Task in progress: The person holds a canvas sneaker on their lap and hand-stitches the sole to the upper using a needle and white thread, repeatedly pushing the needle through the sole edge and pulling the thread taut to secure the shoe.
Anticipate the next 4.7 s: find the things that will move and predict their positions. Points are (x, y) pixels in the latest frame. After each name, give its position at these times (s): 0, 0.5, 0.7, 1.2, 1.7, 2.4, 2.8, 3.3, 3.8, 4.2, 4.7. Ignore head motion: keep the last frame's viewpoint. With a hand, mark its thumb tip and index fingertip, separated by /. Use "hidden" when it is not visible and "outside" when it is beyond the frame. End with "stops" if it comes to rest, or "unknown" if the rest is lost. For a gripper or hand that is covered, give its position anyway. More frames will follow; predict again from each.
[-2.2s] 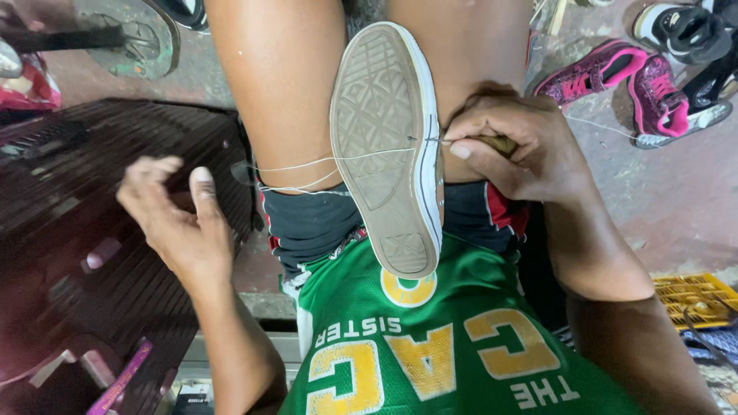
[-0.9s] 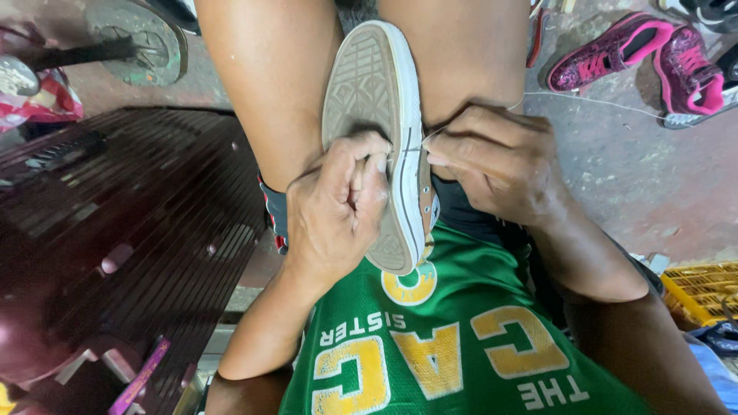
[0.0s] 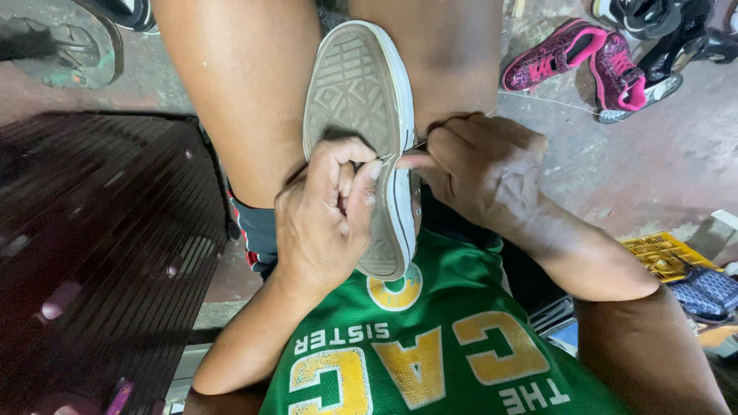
brown canvas sneaker with white sole edge: (367, 148) (368, 150) (377, 153) (387, 153) (394, 155) (398, 158) (396, 165) (385, 165) (372, 170) (381, 171) (364, 170)
wooden-handled stitching awl: (424, 144) (510, 130) (507, 159) (483, 165) (479, 144) (470, 159) (462, 184) (438, 185) (452, 179) (464, 174) (479, 168)
white thread: (386, 157) (434, 142) (430, 152) (443, 165) (433, 150) (438, 159) (390, 169) (393, 180) (460, 166) (438, 156) (405, 162)
left hand: (370, 170)/(362, 160) (405, 178)/(354, 138) (425, 187)/(390, 141) (438, 191)/(451, 171) (428, 184)/(438, 164) (441, 178)/(441, 166) (375, 165)/(370, 146) (434, 198)/(434, 116) (433, 214)/(402, 121) (438, 206)/(395, 106) (327, 222)/(290, 146)
right hand: (400, 158)/(447, 153) (464, 133)/(516, 141) (470, 155)/(512, 157) (460, 165)/(517, 165) (462, 149)/(522, 161) (456, 174)/(505, 169) (434, 186)/(441, 167) (420, 176)/(426, 165) unknown

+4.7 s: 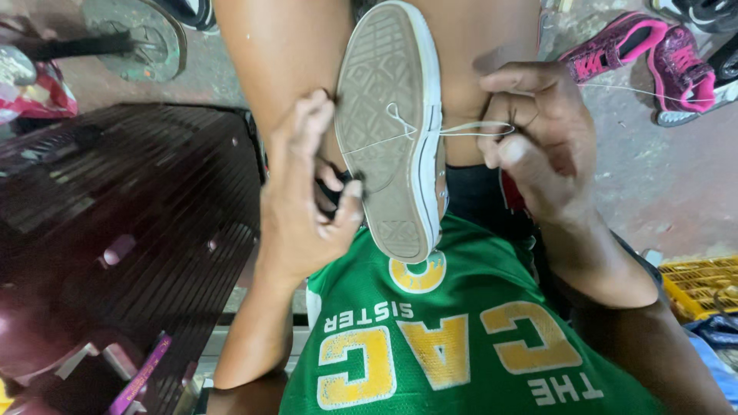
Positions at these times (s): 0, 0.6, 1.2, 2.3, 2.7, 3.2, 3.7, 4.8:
brown canvas sneaker with white sole edge: (391, 131) (385, 134) (390, 132) (391, 124) (396, 125) (401, 128) (407, 126) (410, 122)
wooden-handled stitching awl: (505, 130) (462, 149) (462, 149) (457, 145) (463, 141) (471, 136) hidden (624, 87)
white thread: (432, 131) (408, 133) (401, 136) (332, 138) (380, 141) (379, 118) (498, 118) (392, 108)
left hand: (355, 183)/(323, 104) (358, 162)/(346, 151) (342, 165)/(330, 161) (208, 103)/(169, 106) (382, 153)/(339, 128) (335, 95)/(306, 146) (408, 143)/(378, 117) (293, 80)/(266, 88)
right hand: (499, 143)/(497, 83) (406, 161)/(429, 108) (403, 165)/(424, 107) (400, 162)/(422, 111) (446, 196)/(488, 64) (407, 177)/(457, 67) (567, 103)/(551, 126) (668, 50)/(616, 43)

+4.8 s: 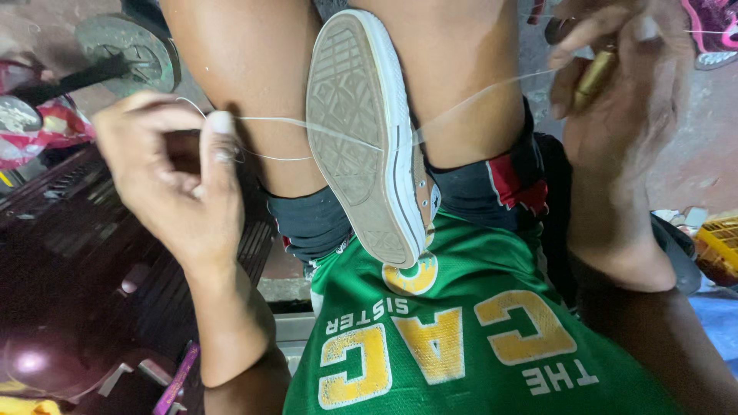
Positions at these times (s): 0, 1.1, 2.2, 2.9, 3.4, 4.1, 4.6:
wooden-handled stitching awl: (595, 76) (425, 144) hidden (451, 120) (418, 153) (420, 149) (417, 144)
white thread: (340, 135) (355, 139) stops
left hand: (240, 118)/(216, 131) (393, 163)/(352, 97) (404, 165)/(354, 106) (393, 165)/(349, 112) (389, 162)/(351, 103) (377, 166)/(351, 103) (381, 162)/(346, 100)
right hand: (639, 31)/(583, 25) (446, 158)/(416, 132) (423, 160)/(422, 150) (454, 139)/(474, 129) (438, 160)/(411, 138) (446, 173)/(416, 141) (435, 154)/(409, 136)

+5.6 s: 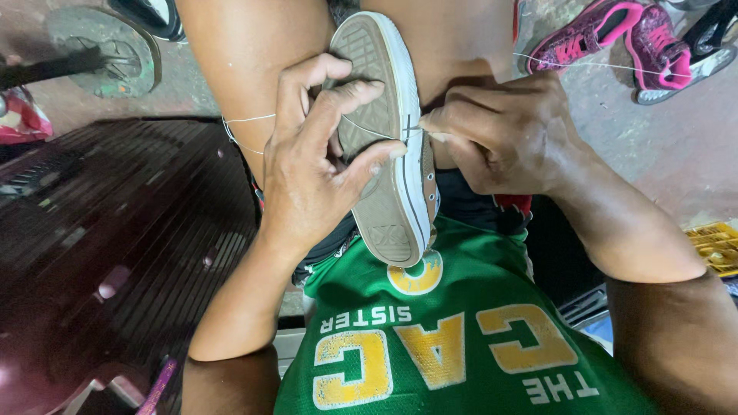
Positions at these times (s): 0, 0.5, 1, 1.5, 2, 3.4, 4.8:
wooden-handled stitching awl: (447, 130) (458, 125) (450, 121) (462, 129) (454, 137) (441, 128) (457, 180)
white thread: (369, 130) (369, 130) (369, 130) (355, 151) (343, 160) (304, 154) (301, 158)
left hand: (400, 151)/(368, 92) (400, 156)/(371, 97) (400, 154)/(369, 97) (365, 176)/(322, 137) (278, 165)/(291, 159) (390, 147)/(382, 124) (412, 147)/(414, 139)
right hand: (451, 127)/(434, 119) (436, 129)/(438, 125) (420, 124)/(439, 128) (440, 132)/(438, 131) (450, 137)/(440, 126) (416, 140)/(473, 139) (434, 198)/(450, 153)

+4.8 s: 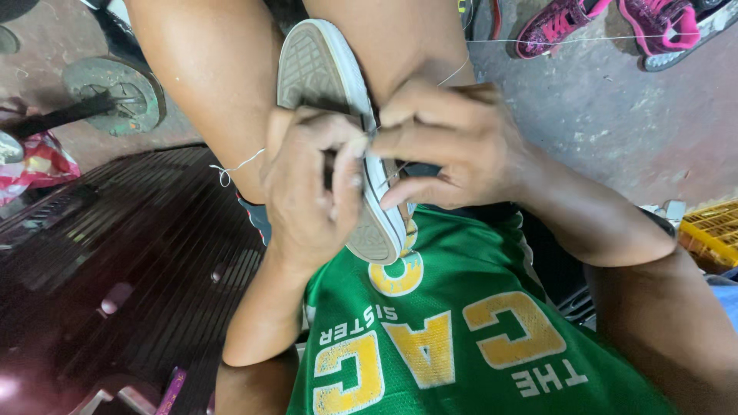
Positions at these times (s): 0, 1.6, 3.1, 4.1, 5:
wooden-handled stitching awl: (406, 167) (626, 71) (401, 131) (398, 130) (472, 98)
white thread: (248, 161) (414, 132) (254, 155) (328, 133) (403, 117)
left hand: (353, 139)/(349, 130) (387, 165)/(303, 65) (130, 171)/(110, 230) (302, 134)/(271, 179) (344, 139)/(285, 146)
right hand: (386, 187)/(394, 141) (596, 48)/(598, 7) (347, 155)/(350, 112) (353, 182)/(360, 78) (474, 71)/(468, 99)

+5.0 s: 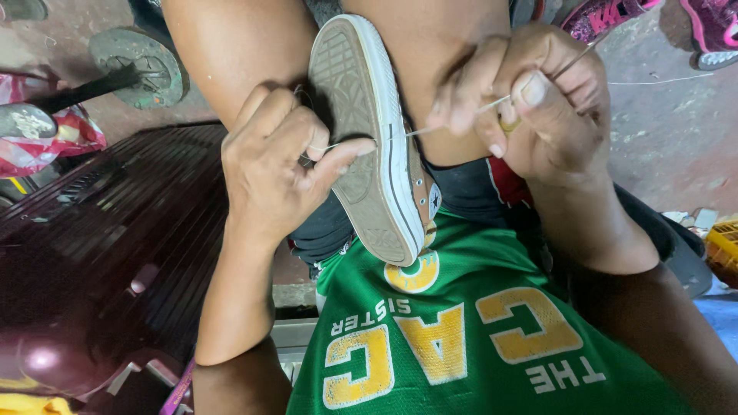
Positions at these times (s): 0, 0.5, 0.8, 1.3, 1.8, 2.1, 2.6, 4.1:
wooden-handled stitching awl: (507, 120) (487, 74) (505, 105) (460, 140) (426, 136) (421, 133) (438, 123) (461, 122)
white thread: (432, 128) (410, 137) (349, 143) (354, 133) (354, 133) (354, 133) (354, 133) (335, 158)
left hand: (371, 144)/(313, 149) (351, 136)/(287, 153) (305, 145)/(282, 146) (358, 166)/(309, 101) (384, 164)/(355, 79) (389, 161)/(355, 82) (388, 160)/(352, 86) (288, 172)/(277, 167)
right hand: (513, 95)/(503, 119) (446, 82)/(461, 112) (513, 53)/(499, 60) (457, 138)/(438, 120) (437, 138)/(411, 119) (436, 139)/(409, 118) (430, 122)/(415, 114) (424, 127)/(417, 120)

